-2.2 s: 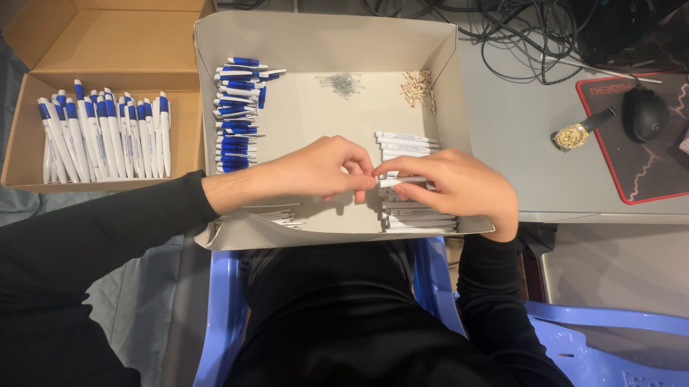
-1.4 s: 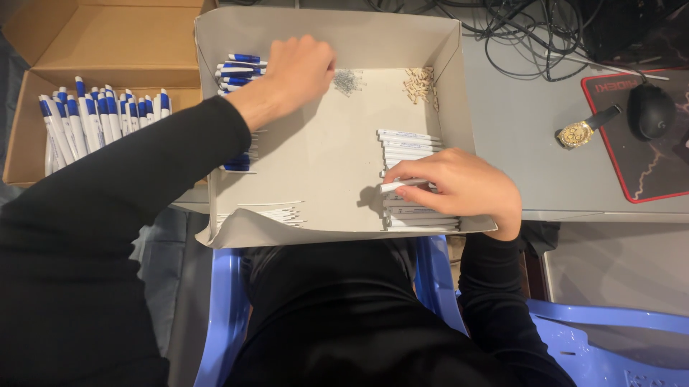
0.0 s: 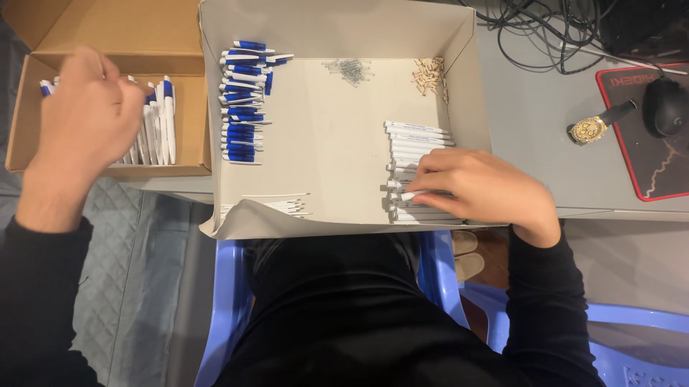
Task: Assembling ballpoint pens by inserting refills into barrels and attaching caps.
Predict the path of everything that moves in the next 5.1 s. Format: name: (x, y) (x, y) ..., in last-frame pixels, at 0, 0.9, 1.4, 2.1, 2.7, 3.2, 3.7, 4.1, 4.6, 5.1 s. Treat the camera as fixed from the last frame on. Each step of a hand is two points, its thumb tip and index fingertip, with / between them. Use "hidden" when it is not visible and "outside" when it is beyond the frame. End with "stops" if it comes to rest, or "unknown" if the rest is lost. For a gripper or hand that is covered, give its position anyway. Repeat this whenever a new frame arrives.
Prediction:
white printed pen barrel: (170, 129) (176, 135) (168, 91) (368, 173) (388, 190) (369, 182) (373, 149) (384, 158) (380, 160) (377, 155)
blue pen cap with white clip: (168, 88) (190, 91) (175, 64) (382, 179) (401, 196) (383, 195) (317, 141) (340, 162) stops
left hand: (123, 85)/(121, 108) (192, 111)/(173, 120) (178, 94)/(160, 104) (361, 178)/(355, 167) (375, 188)/(364, 183) (361, 178)/(358, 171) (340, 155)/(339, 145) (320, 171)/(333, 160) (331, 170)/(339, 159) (326, 161)/(338, 148)
right hand: (418, 197)/(410, 191) (419, 210)/(414, 199) (417, 205)/(406, 195) (382, 170)/(359, 147) (380, 181)/(374, 174) (386, 159)/(389, 163) (392, 157)/(378, 148) (414, 152)/(402, 163) (411, 149)/(414, 173) (415, 148)/(414, 170)

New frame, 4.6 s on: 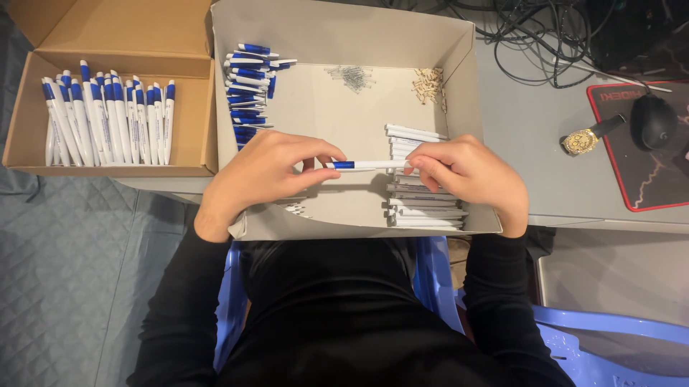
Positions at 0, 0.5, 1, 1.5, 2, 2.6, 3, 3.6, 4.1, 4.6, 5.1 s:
right hand: (413, 155)/(415, 179) (416, 154)/(415, 176) (418, 152)/(424, 184) (414, 157)/(423, 181) (416, 158)/(420, 180) (413, 163)/(404, 170) (410, 166)/(406, 169) (412, 170)/(409, 164) (410, 170)/(402, 158) (410, 172)/(399, 163) (411, 162)/(409, 180)

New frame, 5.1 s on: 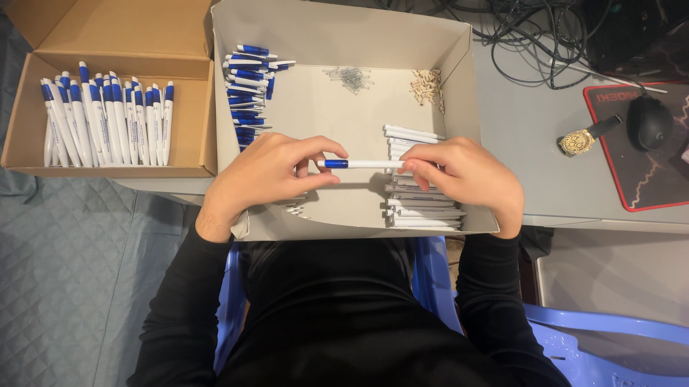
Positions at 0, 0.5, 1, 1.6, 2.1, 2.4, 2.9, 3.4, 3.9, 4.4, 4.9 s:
left hand: (333, 181)/(341, 157) (333, 175)/(341, 166) (331, 171)/(339, 168) (330, 167)/(335, 176) (333, 180)/(343, 155) (330, 174)/(336, 154) (329, 169)/(338, 163) (331, 165)/(334, 175) (336, 184)/(344, 153) (330, 173)/(336, 155) (330, 170)/(335, 159)

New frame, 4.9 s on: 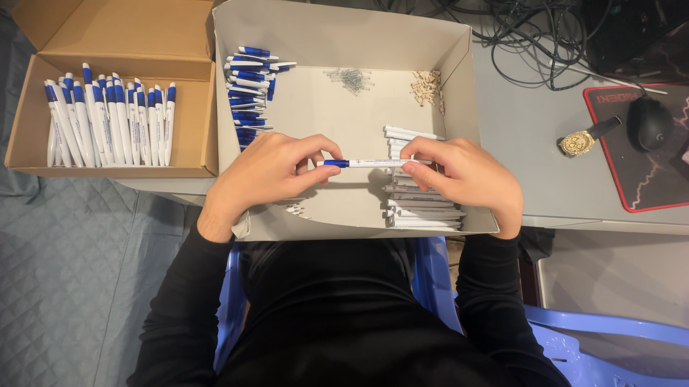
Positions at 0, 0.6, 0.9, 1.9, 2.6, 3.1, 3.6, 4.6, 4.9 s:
left hand: (330, 171)/(335, 160) (330, 169)/(335, 169) (331, 169)/(335, 174) (330, 172)/(332, 168) (333, 168)/(345, 159) (331, 179)/(338, 164) (333, 169)/(339, 170) (335, 184)/(342, 157) (331, 178)/(336, 163)

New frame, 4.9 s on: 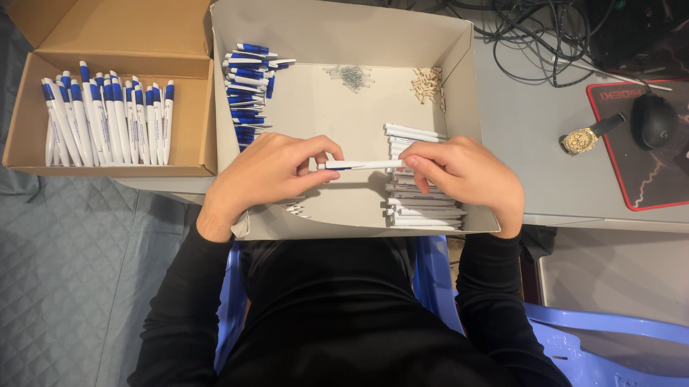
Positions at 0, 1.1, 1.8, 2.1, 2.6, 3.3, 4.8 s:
white printed pen barrel: (381, 164) (387, 162) (394, 149) (392, 154) (389, 164) (388, 163) (390, 157)
blue pen cap with white clip: (337, 166) (342, 161) (327, 141) (325, 142) (336, 120) hidden hidden
thin white ink refill: hidden hidden (359, 137) (355, 146) (351, 162) (351, 161) (354, 155)
left hand: (331, 176)/(336, 161) (329, 160)/(325, 179) (314, 153)/(324, 140) (318, 154)/(326, 140) (332, 126)/(336, 119) (411, 60)/(416, 41) unknown
right hand: (412, 157)/(406, 174) (413, 167)/(402, 166) (419, 158)/(404, 158) (419, 161)/(403, 163) (413, 165)/(406, 168) stops

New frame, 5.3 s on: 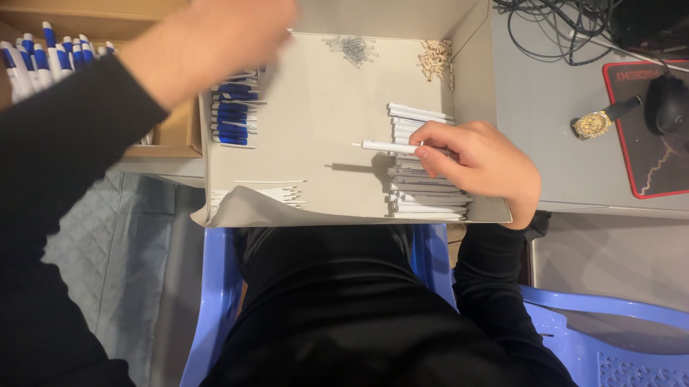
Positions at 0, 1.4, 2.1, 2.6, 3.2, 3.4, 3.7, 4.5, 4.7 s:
white printed pen barrel: (396, 147) (403, 151) (421, 143) (425, 102) (374, 27) (367, 27) (374, 29) (407, 197) (407, 207)
thin white ink refill: (356, 144) (374, 149) (358, 148) (307, 151) (281, 188) (277, 190) hidden hidden hidden
left hand: (291, 52)/(280, 55) (335, 155)/(340, 163) (296, 151)/(308, 156) (266, 145)/(260, 153) (230, 164)/(243, 174) (230, 161)/(239, 177) (227, 160)/(236, 176) (246, 128)/(236, 132) (158, 57)/(174, 62)
right hand: (426, 150)/(418, 154) (393, 153)/(381, 146) (415, 149)/(398, 140) (408, 107)/(404, 105) (380, 28)/(366, 30) (378, 26)/(364, 28) (379, 36)/(374, 24) (415, 205)/(432, 200) (422, 216)/(439, 207)

